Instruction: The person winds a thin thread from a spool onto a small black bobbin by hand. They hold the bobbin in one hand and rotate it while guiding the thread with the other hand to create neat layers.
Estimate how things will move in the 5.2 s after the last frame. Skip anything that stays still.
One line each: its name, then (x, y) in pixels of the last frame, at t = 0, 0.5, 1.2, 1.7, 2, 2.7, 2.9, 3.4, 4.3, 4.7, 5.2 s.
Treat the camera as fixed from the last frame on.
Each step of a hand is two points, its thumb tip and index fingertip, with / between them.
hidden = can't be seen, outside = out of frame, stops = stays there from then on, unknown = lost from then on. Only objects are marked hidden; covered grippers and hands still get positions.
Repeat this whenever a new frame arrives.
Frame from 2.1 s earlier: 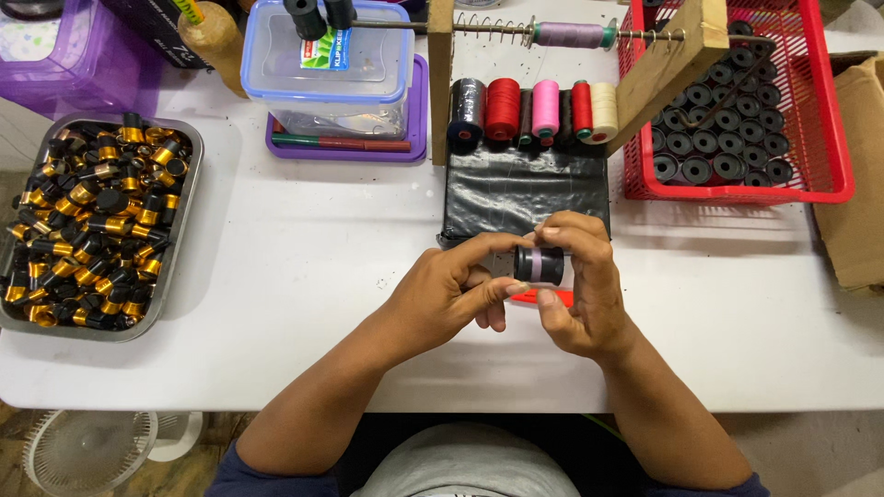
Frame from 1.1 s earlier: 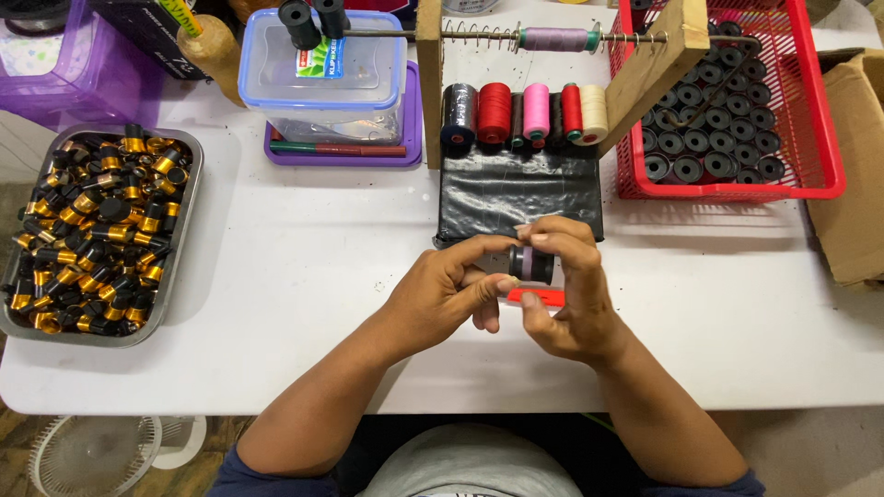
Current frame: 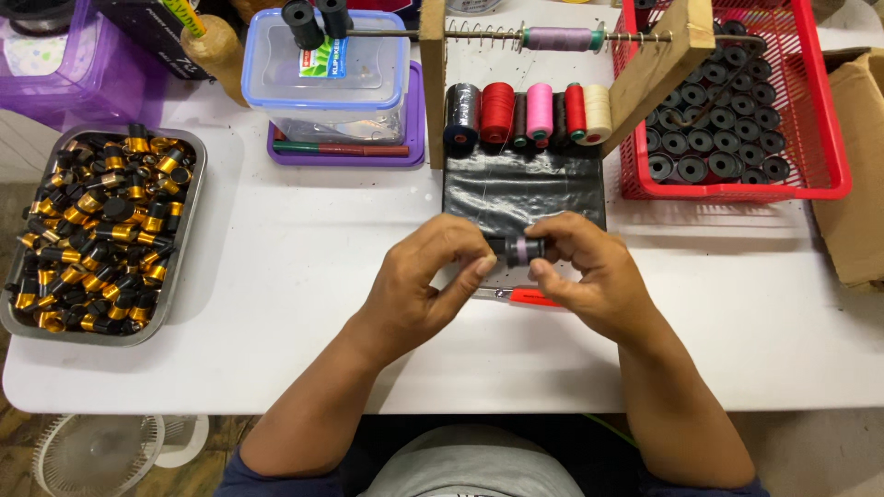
small black bobbin with lavender thread: (519, 251) (517, 278) (641, 197) (548, 227) (512, 262) (594, 318) (672, 255) (599, 203) (514, 274) (518, 292) (619, 330)
thin lavender thread strand: (518, 252) (494, 248) (519, 248) (484, 232) (471, 221) (503, 240) (517, 249) (548, 270) (476, 243) (479, 245) (507, 250)
left hand: (493, 261)/(498, 256) (485, 232)/(484, 234) (523, 324)/(532, 313) (488, 286)/(491, 278) (455, 229)/(458, 229) (482, 233)/(482, 231) (515, 266)/(515, 262) (526, 307)/(536, 305) (459, 218)/(461, 217) (464, 217)/(464, 213) (500, 267)/(502, 244)
right hand: (535, 265)/(536, 232) (521, 292)/(515, 267) (653, 206)/(662, 184) (551, 244)/(557, 214) (521, 272)/(516, 242) (627, 331)/(610, 298) (708, 267)/(696, 236) (614, 207)/(615, 188) (517, 285)/(515, 256) (522, 306)/(518, 279) (653, 344)/(635, 305)

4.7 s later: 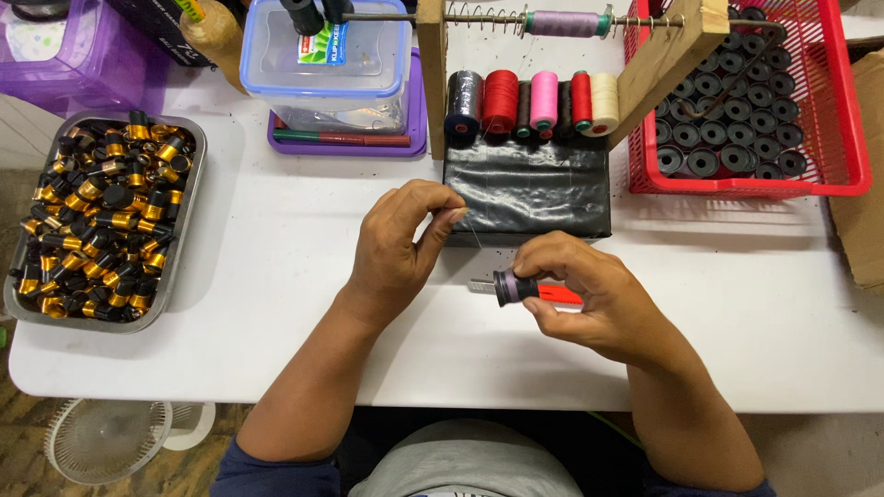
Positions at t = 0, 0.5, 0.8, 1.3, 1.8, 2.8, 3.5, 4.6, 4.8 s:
small black bobbin with lavender thread: (515, 287) (617, 329) (656, 207) (595, 204) (510, 258) (585, 339) (614, 208) (517, 304) (556, 316)
thin lavender thread strand: (475, 237) (505, 243) (522, 246) (538, 276) (524, 264) (495, 240) (552, 272) (490, 251) (505, 250)
left hand: (460, 208)/(460, 205) (496, 261)/(499, 237) (525, 348)/(538, 313) (505, 335)/(509, 333) (450, 250)/(453, 247) (475, 223)/(475, 220) (523, 324)/(524, 319) (478, 218)/(480, 219) (486, 227)/(488, 224)
right hand: (519, 301)/(515, 274) (652, 345)/(635, 303) (684, 220)/(687, 193) (604, 215)/(614, 193) (520, 268)/(520, 247) (611, 362)/(607, 319) (625, 218)/(636, 196) (524, 324)/(523, 291) (568, 334)/(566, 300)

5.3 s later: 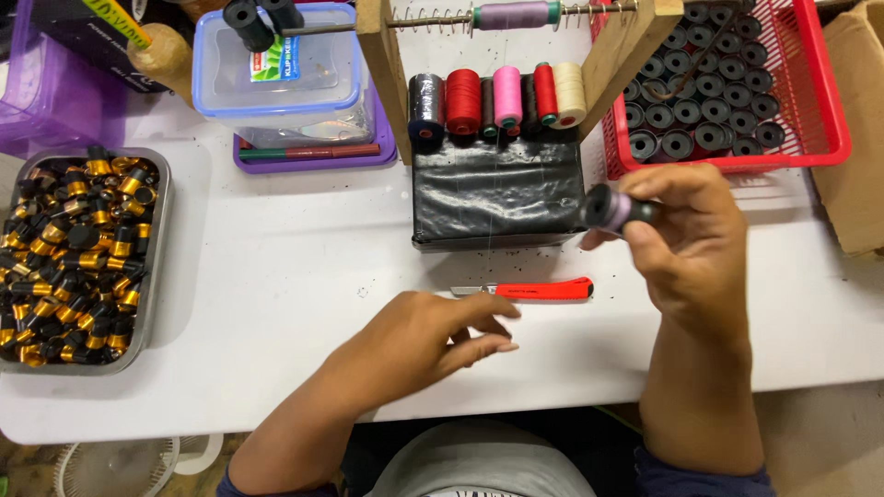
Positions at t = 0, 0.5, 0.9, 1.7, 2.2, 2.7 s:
small black bobbin with lavender thread: (616, 210) (514, 248) (483, 299) (608, 273) (545, 222) (474, 283)
thin lavender thread strand: (489, 255) (453, 252) hidden hidden (478, 249) (438, 212)
left hand: (507, 350)/(512, 321) (460, 317)/(457, 320) (430, 238)/(430, 239) (486, 269)/(485, 266) (480, 331)/(480, 333) (424, 256)/(428, 252)
right hand: (629, 225)/(645, 196) (522, 266)/(524, 235) (489, 317)/(487, 286) (633, 298)/(644, 254) (551, 241)/(560, 211) (483, 302)/(478, 269)

